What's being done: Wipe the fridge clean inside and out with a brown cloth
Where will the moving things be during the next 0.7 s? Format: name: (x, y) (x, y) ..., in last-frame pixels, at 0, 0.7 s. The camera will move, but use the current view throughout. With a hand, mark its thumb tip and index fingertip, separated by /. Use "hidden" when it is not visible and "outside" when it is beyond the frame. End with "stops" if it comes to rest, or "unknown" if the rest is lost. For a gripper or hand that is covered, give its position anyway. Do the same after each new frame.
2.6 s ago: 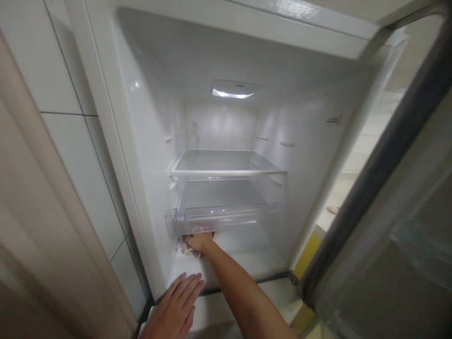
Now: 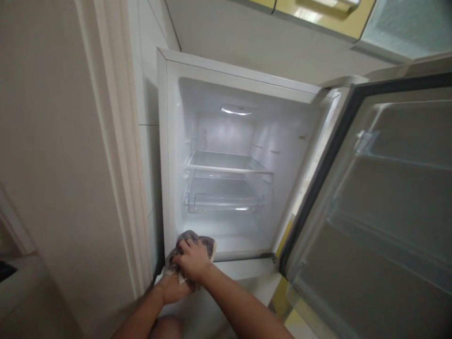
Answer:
brown patterned cloth: (191, 254) (241, 255)
left hand: (195, 283)/(201, 275) (194, 281)/(210, 281)
right hand: (176, 266)/(173, 262) (230, 263)/(225, 260)

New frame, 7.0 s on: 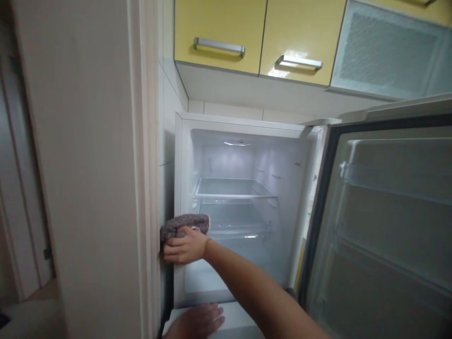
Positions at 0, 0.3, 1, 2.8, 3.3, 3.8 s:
brown patterned cloth: (184, 229) (182, 164) (183, 259) hidden outside outside
clear plastic fridge drawer: (232, 222) (232, 222) (232, 222) (262, 298) (251, 322) (241, 281)
left hand: outside/(221, 323) (212, 333)/(219, 320) outside/(184, 335) outside/(255, 291) outside/(250, 321) (233, 307)/(240, 276)
right hand: (168, 258)/(167, 257) (168, 192)/(161, 184) (165, 294)/(164, 294) outside outside outside

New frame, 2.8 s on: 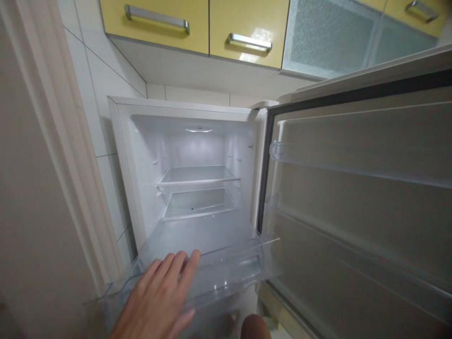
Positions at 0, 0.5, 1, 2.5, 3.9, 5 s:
brown patterned cloth: hidden outside outside (172, 273) (181, 195) (182, 203)
clear plastic fridge drawer: (198, 259) (200, 280) (202, 252) (199, 244) stops
left hand: (181, 298)/(200, 256) (190, 329)/(204, 281) (197, 274)/(205, 249) (176, 237)/(167, 234) (191, 200)/(185, 194) (190, 209)/(184, 202)
right hand: (238, 318)/(239, 312) outside/(239, 326) (234, 337)/(241, 330) (211, 289)/(208, 287) (206, 283)/(206, 271) (208, 183)/(206, 179)

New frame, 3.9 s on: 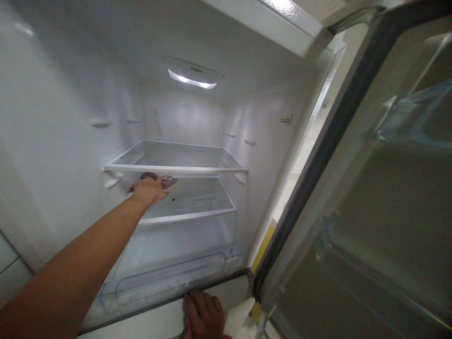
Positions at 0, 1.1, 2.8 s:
brown patterned cloth: (155, 183) (155, 197) (129, 202)
left hand: (171, 192)/(163, 181) (168, 207)/(160, 193) (157, 204)/(158, 203)
right hand: (184, 324)/(185, 297) (199, 171)/(196, 165) (193, 174)/(194, 160)

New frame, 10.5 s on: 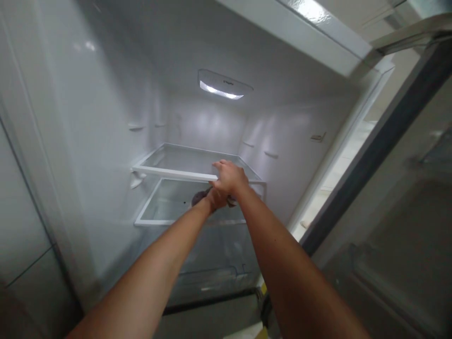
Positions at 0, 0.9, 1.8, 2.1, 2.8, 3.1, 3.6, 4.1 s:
brown patterned cloth: hidden hidden (151, 205) (163, 210) (156, 210) (196, 191) (179, 184) (158, 175)
right hand: (212, 180)/(213, 167) (213, 180)/(213, 167) (211, 181)/(212, 165) (211, 181)/(212, 166) (130, 226)/(146, 203) (184, 193)/(192, 185) unknown

